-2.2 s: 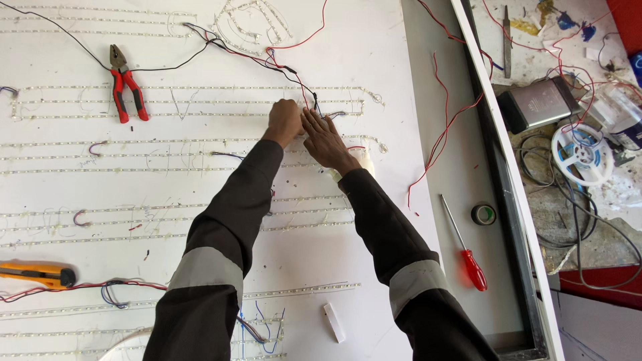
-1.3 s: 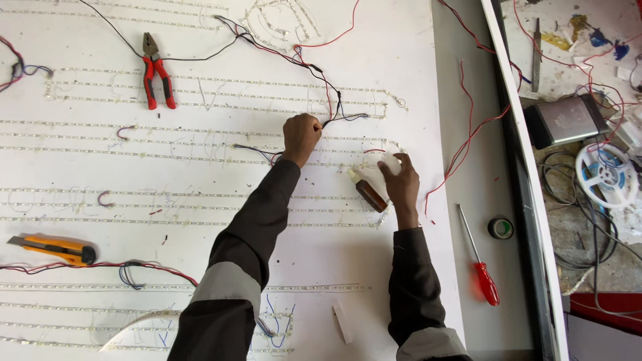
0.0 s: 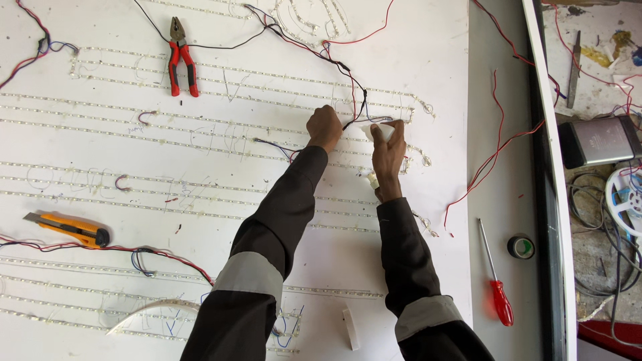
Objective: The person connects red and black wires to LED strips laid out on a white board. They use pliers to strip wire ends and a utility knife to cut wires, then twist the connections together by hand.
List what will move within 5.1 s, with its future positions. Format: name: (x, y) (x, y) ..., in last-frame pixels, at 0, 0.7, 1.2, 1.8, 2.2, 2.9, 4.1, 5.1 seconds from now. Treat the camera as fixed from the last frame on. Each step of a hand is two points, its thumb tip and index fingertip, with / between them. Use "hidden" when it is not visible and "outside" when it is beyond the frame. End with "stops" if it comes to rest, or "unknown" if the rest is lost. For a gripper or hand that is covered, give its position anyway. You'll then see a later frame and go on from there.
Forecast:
white plastic glue bottle: (379, 131) (377, 125) (388, 141) (388, 141) (388, 141) (388, 141) (388, 141) (436, 132)
right hand: (371, 126)/(380, 127) (366, 121)/(376, 121) (368, 195)/(384, 199) (354, 106)/(358, 131) (353, 105)/(356, 129) (350, 103)/(357, 125) (372, 136)/(382, 165) (422, 146)/(433, 148)

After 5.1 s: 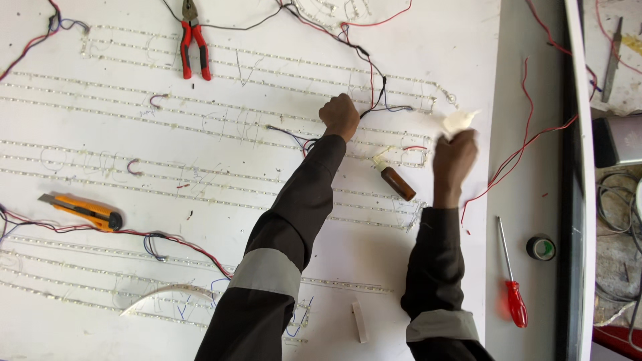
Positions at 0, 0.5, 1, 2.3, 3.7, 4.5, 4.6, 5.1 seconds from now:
left hand: (351, 107)/(349, 112) (354, 108)/(351, 111) (356, 112)/(351, 110) (359, 119)/(354, 116) (369, 110)/(365, 109) (384, 85)/(374, 77) (384, 79)/(374, 70) (395, 79)/(373, 69)
right hand: (441, 137)/(453, 140) (371, 109)/(381, 115) (371, 113)/(375, 113) (365, 111)/(377, 113) (386, 97)/(383, 94) (379, 96)/(376, 92) (377, 91)/(375, 93) (376, 93)/(379, 100)

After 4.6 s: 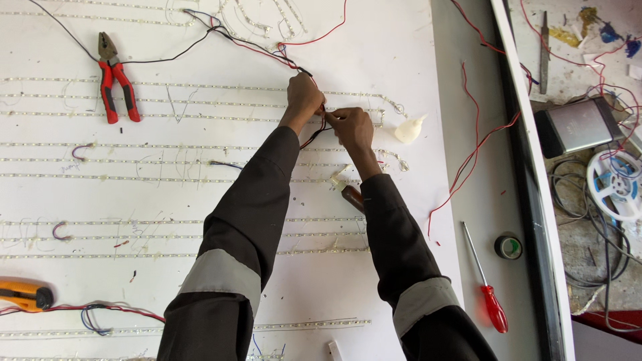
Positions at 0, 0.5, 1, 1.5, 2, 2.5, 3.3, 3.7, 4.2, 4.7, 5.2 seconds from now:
white plastic glue bottle: (408, 130) (408, 130) (408, 130) (408, 130) (408, 130) (408, 130) (408, 130) (408, 130) (408, 130) (408, 130) (396, 95)
red and black wire bundle: (323, 114) (323, 113) (323, 111) (324, 110) (322, 109) (323, 102) (324, 102) (323, 103) (321, 93) (324, 105) (323, 105)
left hand: (329, 98)/(318, 90) (340, 97)/(314, 91) (336, 105)/(314, 95) (326, 105)/(313, 94) (319, 85)/(325, 78) (327, 81)/(326, 82) (337, 95)/(329, 85) (335, 94)/(328, 88) (332, 94)/(331, 87) (327, 80)/(326, 82) (325, 80)/(325, 80)
right hand: (322, 113)/(321, 114) (322, 113)/(326, 120) (320, 112)/(324, 118) (326, 106)/(324, 110) (324, 105)/(333, 114) (324, 104)/(323, 107) (324, 103)/(324, 107) (325, 106)/(323, 108) (323, 111)/(320, 108) (368, 141)/(382, 151) (380, 99)/(395, 99)

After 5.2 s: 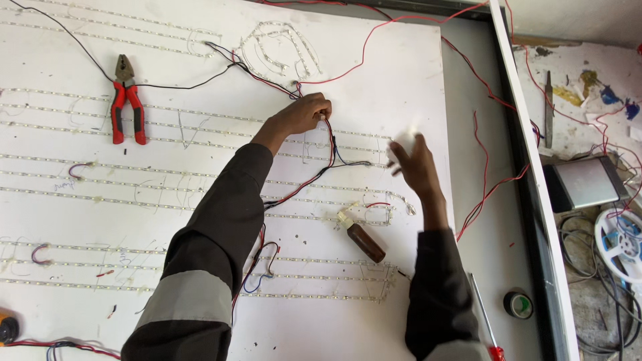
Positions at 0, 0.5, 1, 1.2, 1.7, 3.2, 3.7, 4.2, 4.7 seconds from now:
white plastic glue bottle: (406, 142) (377, 118) (363, 118) (360, 120) (358, 122) (392, 125) stops
brown spray bottle: (365, 242) (365, 242) (365, 242) (365, 242) (365, 242) (352, 151) (338, 137) (341, 136) (337, 132)
right hand: (390, 144)/(404, 145) (366, 107)/(370, 110) (352, 108)/(358, 112) (348, 109)/(355, 112) (349, 107)/(354, 109) (356, 113)/(350, 142) (337, 109)/(338, 139) stops

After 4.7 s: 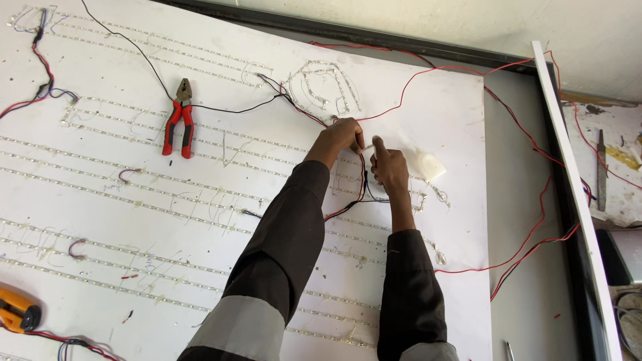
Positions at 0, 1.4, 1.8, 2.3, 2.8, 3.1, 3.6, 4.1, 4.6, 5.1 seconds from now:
brown spray bottle: (376, 166) (375, 165) (375, 164) (374, 165) (431, 153) (441, 146) stops
left hand: (367, 163)/(372, 155) (370, 166)/(375, 155) (370, 165)/(375, 154) (368, 166)/(375, 156) (366, 165)/(370, 156) (366, 168)/(372, 157) (361, 172)/(367, 163) (369, 167)/(373, 154) (360, 157)/(376, 148) (321, 122)/(324, 117)
right hand: (373, 143)/(370, 171) (371, 144)/(370, 173) (372, 143)/(371, 173) (369, 145)/(369, 171) (416, 148)/(443, 156) (381, 157)/(382, 154) (363, 165)/(367, 167) (361, 165)/(368, 168) (369, 165)/(369, 168) (370, 168)/(369, 169)

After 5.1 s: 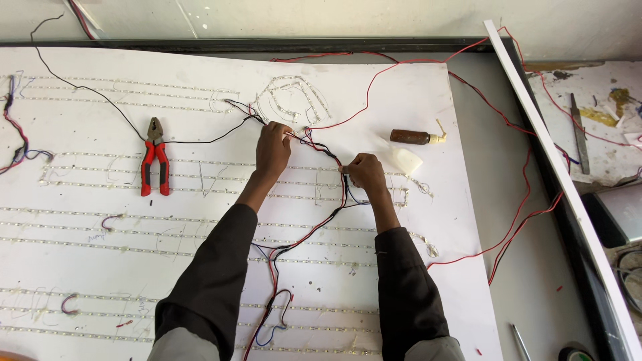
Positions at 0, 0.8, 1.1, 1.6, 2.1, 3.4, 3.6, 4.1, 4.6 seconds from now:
red-handled pliers: (154, 154) (154, 154) (154, 154) (154, 154) (154, 154) (113, 182) stops
long black wire: (185, 142) (185, 142) (185, 142) (185, 142) (185, 142) (169, 159) (180, 161) (192, 156) (248, 149)
left hand: (292, 137)/(295, 131) (315, 143)/(332, 134) (325, 140)/(330, 131) (328, 143)/(344, 144) (323, 145)/(333, 134) (150, 138)/(144, 167) (192, 145)/(182, 158) (202, 138)/(200, 152) (285, 92)/(288, 31)

